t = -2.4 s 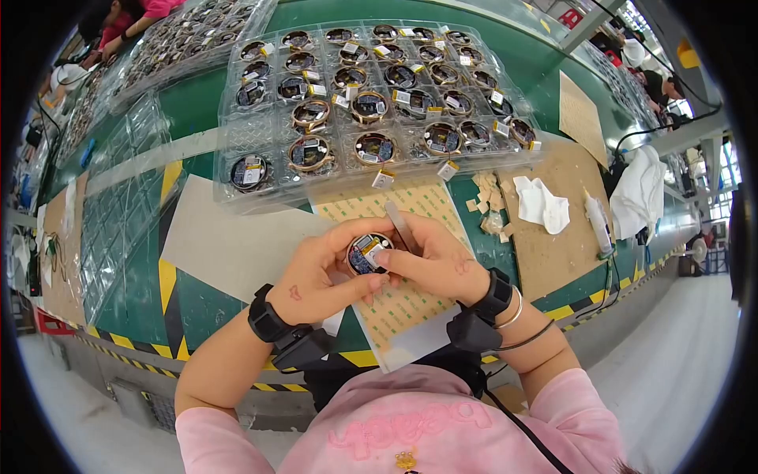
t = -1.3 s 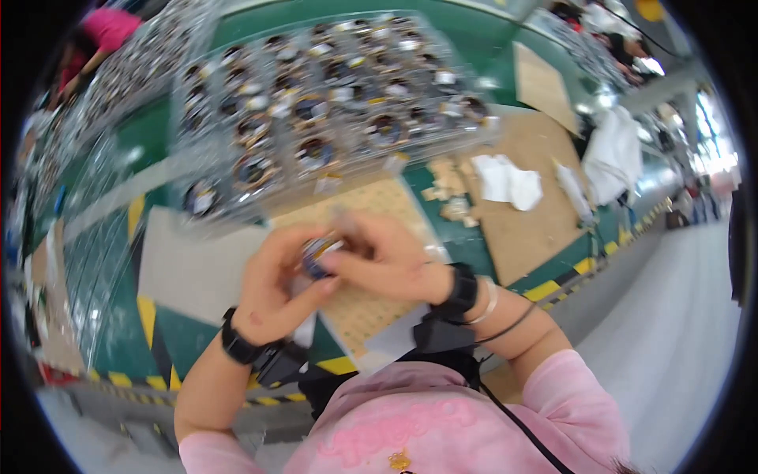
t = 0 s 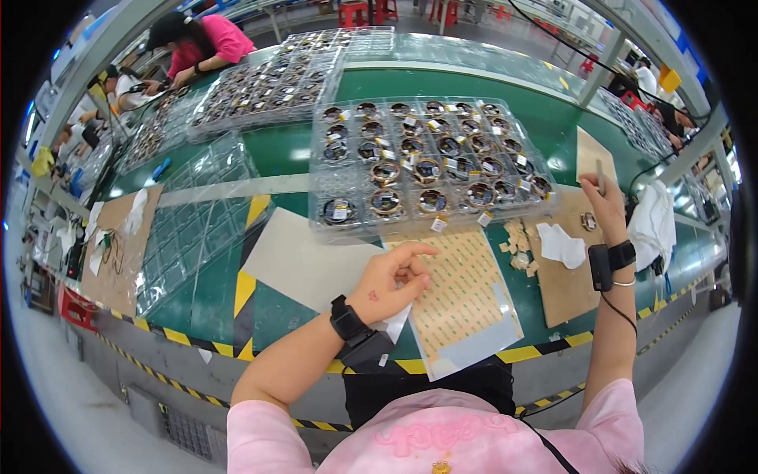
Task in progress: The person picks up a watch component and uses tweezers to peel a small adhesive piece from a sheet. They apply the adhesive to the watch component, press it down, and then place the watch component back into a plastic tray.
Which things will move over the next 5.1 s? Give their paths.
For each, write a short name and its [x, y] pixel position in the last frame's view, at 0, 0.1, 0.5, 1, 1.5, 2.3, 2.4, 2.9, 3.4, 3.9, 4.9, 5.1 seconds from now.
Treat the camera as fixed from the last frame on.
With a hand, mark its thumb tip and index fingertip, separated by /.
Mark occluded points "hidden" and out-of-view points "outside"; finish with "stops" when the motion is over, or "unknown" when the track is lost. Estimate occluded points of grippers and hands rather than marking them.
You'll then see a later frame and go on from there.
round watch case with battery: [336, 150] [336, 150] [336, 150] [336, 150] [336, 150] [336, 150] [336, 150] [344, 150] [431, 238] [408, 256] [416, 273] [416, 276]
metal tweezers: [600, 179] [552, 160] [380, 133] [355, 139] [358, 174] [352, 185] [347, 165] [354, 125] [459, 207] [489, 260] [473, 285] [473, 283]
left hand: [422, 279]/[430, 252] [419, 279]/[428, 251] [427, 265]/[434, 245] [431, 267]/[438, 254] [428, 271]/[437, 257] [428, 275]/[438, 261] [425, 275]/[435, 262] [433, 268]/[441, 257] [434, 258]/[427, 224] [420, 268]/[420, 246] [424, 295]/[422, 254] [423, 298]/[423, 257]
right hand: [586, 183]/[587, 182] [542, 166]/[542, 164] [373, 143]/[377, 140] [354, 152]/[363, 146] [351, 186]/[351, 180] [348, 206]/[355, 197] [335, 178]/[346, 171] [345, 144]/[359, 143] [442, 229]/[451, 232] [502, 222]/[482, 253] [447, 288]/[451, 273] [448, 287]/[449, 275]

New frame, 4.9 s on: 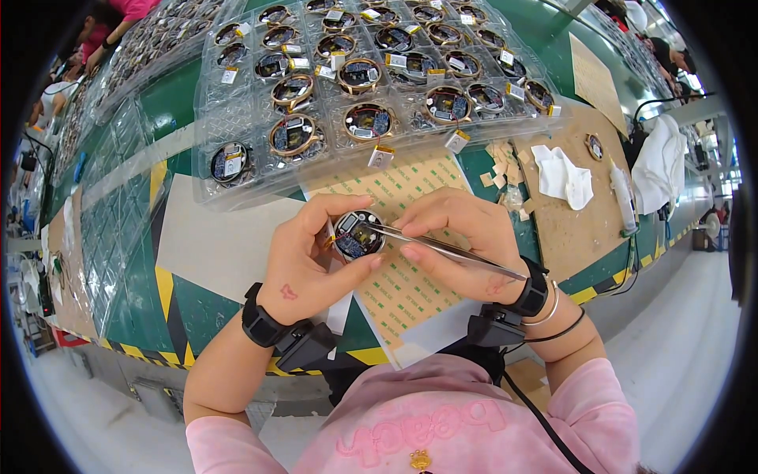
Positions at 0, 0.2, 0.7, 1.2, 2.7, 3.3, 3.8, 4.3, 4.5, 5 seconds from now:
metal tweezers: [448, 249] [447, 244] [453, 228] [454, 228] [458, 232] [439, 238] [436, 230] [437, 225] [441, 216] [442, 209]
left hand: [375, 261]/[366, 200] [374, 265]/[368, 205] [377, 277]/[372, 215] [374, 269]/[366, 209] [385, 258]/[380, 204] [368, 254]/[360, 198] [377, 259]/[369, 205] [374, 259]/[366, 204] [376, 267]/[370, 213] [371, 266]/[367, 205]
right hand: [408, 253]/[411, 231] [409, 251]/[408, 233] [414, 243]/[412, 234] [418, 238]/[420, 231] [418, 237]/[418, 228] [400, 244]/[398, 224] [401, 240]/[397, 227] [400, 234]/[396, 225] [405, 228]/[402, 227] [410, 220]/[404, 219]

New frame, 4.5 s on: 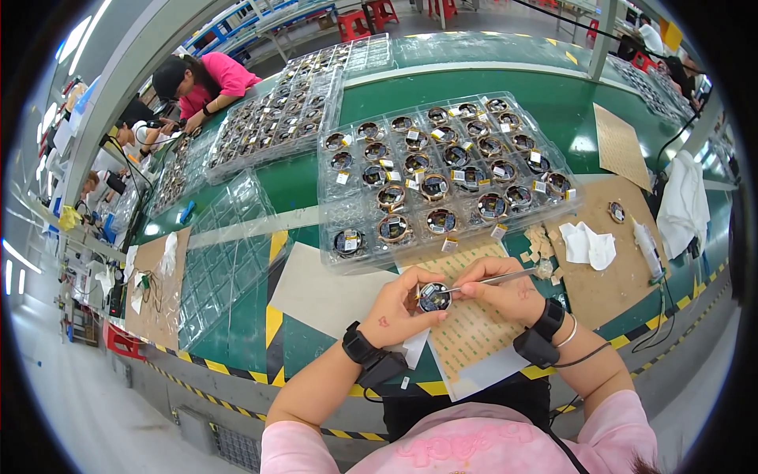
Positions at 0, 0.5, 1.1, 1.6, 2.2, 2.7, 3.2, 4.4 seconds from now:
metal tweezers: [489, 281] [488, 274] [494, 285] [468, 316] [471, 317] [474, 328] [466, 326] [479, 333]
left hand: [443, 319]/[441, 280] [440, 317]/[439, 274] [441, 316]/[440, 274] [442, 308]/[436, 272] [456, 314]/[455, 275] [457, 323]/[459, 289] [448, 318]/[451, 287] [445, 319]/[445, 286]
right hand: [465, 289]/[463, 289] [467, 282]/[463, 282] [472, 291]/[471, 291] [449, 294]/[444, 285] [458, 297]/[454, 292] [466, 308]/[459, 303] [464, 307]/[452, 301] [452, 308]/[450, 302]

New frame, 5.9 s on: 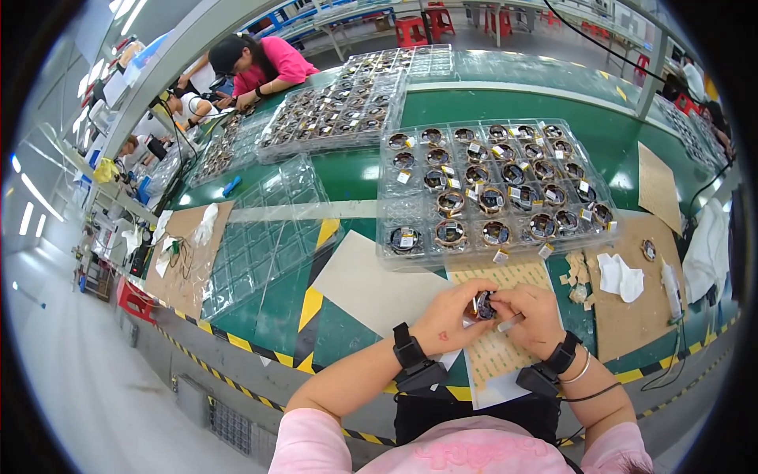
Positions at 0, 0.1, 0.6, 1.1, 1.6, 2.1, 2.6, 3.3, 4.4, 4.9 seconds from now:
round watch case with battery: [484, 306] [486, 307] [486, 311] [487, 317] [477, 308] [475, 314] [476, 314] [476, 312] [470, 295] [477, 288]
metal tweezers: [510, 322] [512, 322] [504, 328] [503, 341] [506, 316] [508, 319] [508, 320] [500, 343] [580, 288] [592, 283]
left hand: [490, 323]/[494, 285] [489, 324]/[494, 288] [492, 327]/[494, 294] [493, 332]/[494, 299] [490, 324]/[489, 292] [486, 327]/[485, 296] [485, 329]/[484, 298] [483, 326]/[483, 296] [473, 319]/[478, 278] [488, 309]/[489, 273]
right hand: [499, 307]/[497, 300] [498, 309]/[497, 301] [498, 311]/[500, 306] [499, 317]/[499, 314] [493, 308]/[495, 306] [489, 315]/[494, 314] [489, 315]/[495, 315] [493, 320]/[494, 318] [577, 298]/[585, 300] [589, 288]/[600, 279]

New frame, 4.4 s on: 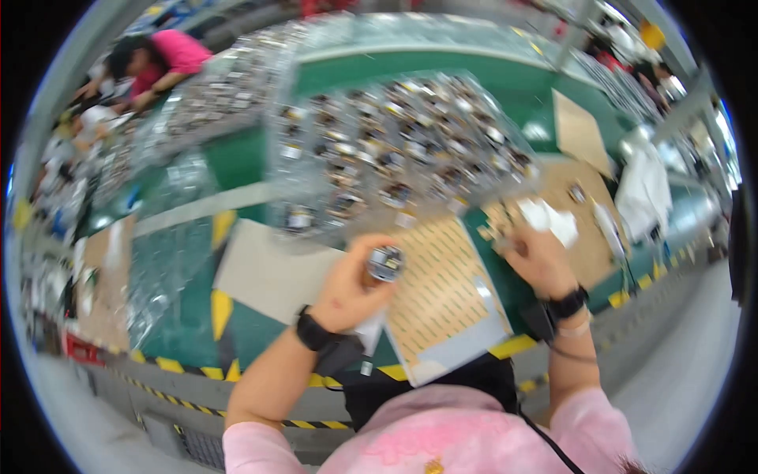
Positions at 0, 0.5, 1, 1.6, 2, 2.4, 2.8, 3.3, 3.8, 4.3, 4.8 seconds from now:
round watch case with battery: [384, 263] [390, 254] [396, 262] [398, 280] [405, 291] stops
metal tweezers: [507, 237] [519, 231] [554, 258] [523, 320] [469, 341] [469, 336] [471, 344] [480, 273] [473, 277] [475, 283] [473, 305]
small tan adhesive piece: hidden hidden hidden hidden [420, 359] [420, 359] [420, 357] [419, 296] [410, 290] [412, 292] hidden
left hand: [392, 288]/[389, 243] [406, 275]/[400, 236] [416, 282]/[410, 249] [412, 299]/[417, 266] [415, 313]/[420, 280] [414, 312]/[420, 281] [413, 311]/[420, 280] [412, 311]/[415, 270] [413, 311]/[414, 270] [415, 315]/[416, 275] [409, 294]/[418, 275]
right hand: [505, 248]/[515, 249] [517, 236]/[528, 226] [546, 236]/[537, 253] [495, 328]/[495, 321] [440, 355]/[444, 348] [438, 353]/[444, 346] [442, 360]/[442, 355] [449, 280]/[452, 286] [437, 283]/[442, 285] [435, 288]/[439, 288] [430, 300]/[436, 293]

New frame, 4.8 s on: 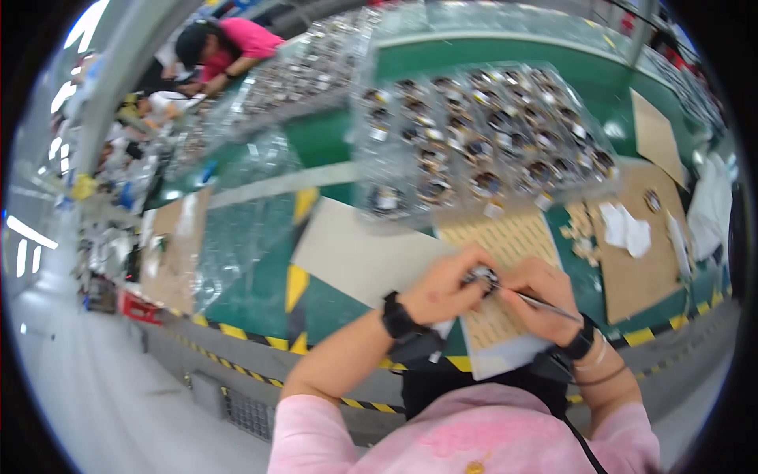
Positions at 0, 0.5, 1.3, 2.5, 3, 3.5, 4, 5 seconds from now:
round watch case with battery: [481, 281] [470, 267] [461, 255] [448, 246] [461, 248] [470, 259] stops
metal tweezers: [542, 305] [542, 295] [545, 261] [528, 254] [544, 249] [538, 257] [537, 265] [534, 270]
left hand: [481, 285]/[492, 267] [477, 267]/[481, 249] [471, 255]/[477, 232] [457, 246]/[460, 227] [475, 261]/[471, 225] [480, 281]/[479, 239] stops
right hand: [502, 294]/[508, 288] [512, 291]/[520, 280] [516, 256]/[520, 248] [497, 255]/[500, 251] [512, 245]/[514, 239] [506, 259]/[510, 250] [505, 263]/[509, 256] [504, 265]/[508, 260]

